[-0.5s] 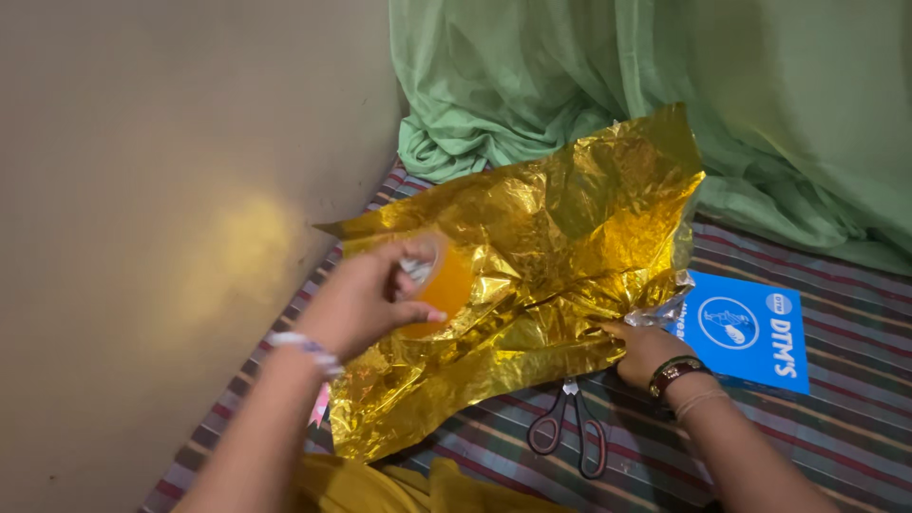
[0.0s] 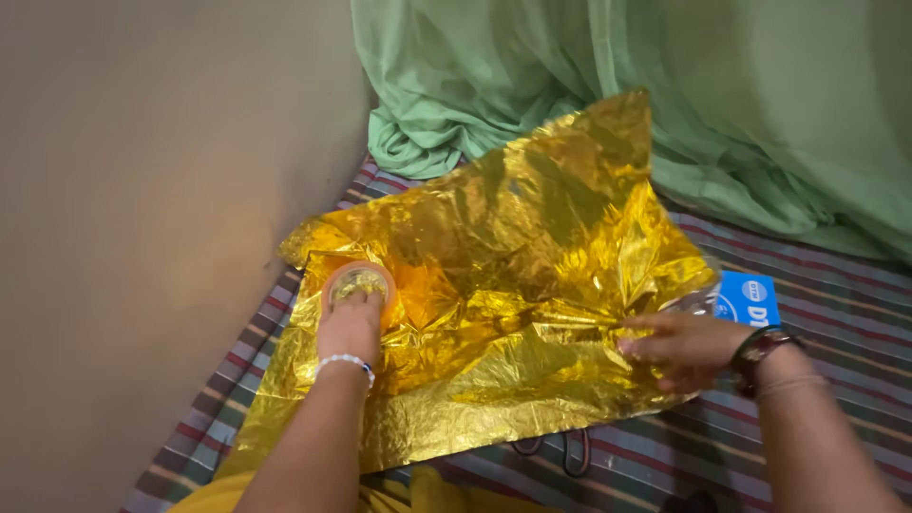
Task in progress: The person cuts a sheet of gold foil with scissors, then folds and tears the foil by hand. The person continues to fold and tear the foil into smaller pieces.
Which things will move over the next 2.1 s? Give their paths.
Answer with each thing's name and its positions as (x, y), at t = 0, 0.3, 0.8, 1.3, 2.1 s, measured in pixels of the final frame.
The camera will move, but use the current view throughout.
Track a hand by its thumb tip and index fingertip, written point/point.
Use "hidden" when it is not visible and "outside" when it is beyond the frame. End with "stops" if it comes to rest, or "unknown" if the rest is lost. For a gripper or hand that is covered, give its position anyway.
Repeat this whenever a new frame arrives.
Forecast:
gold foil sheet: (499, 302) (505, 284) (482, 301) (467, 304) (491, 320)
blue thread box: (744, 304) (744, 304) (744, 304) (761, 302) (755, 327)
left hand: (368, 315)/(379, 299) (445, 296)/(430, 264) (606, 379)/(576, 282) (656, 390)/(630, 287) (791, 475)/(764, 410)
right hand: (630, 347)/(630, 332) (685, 325)/(706, 323) (748, 324)/(754, 347) (772, 321)/(754, 333) (730, 326)/(701, 317)

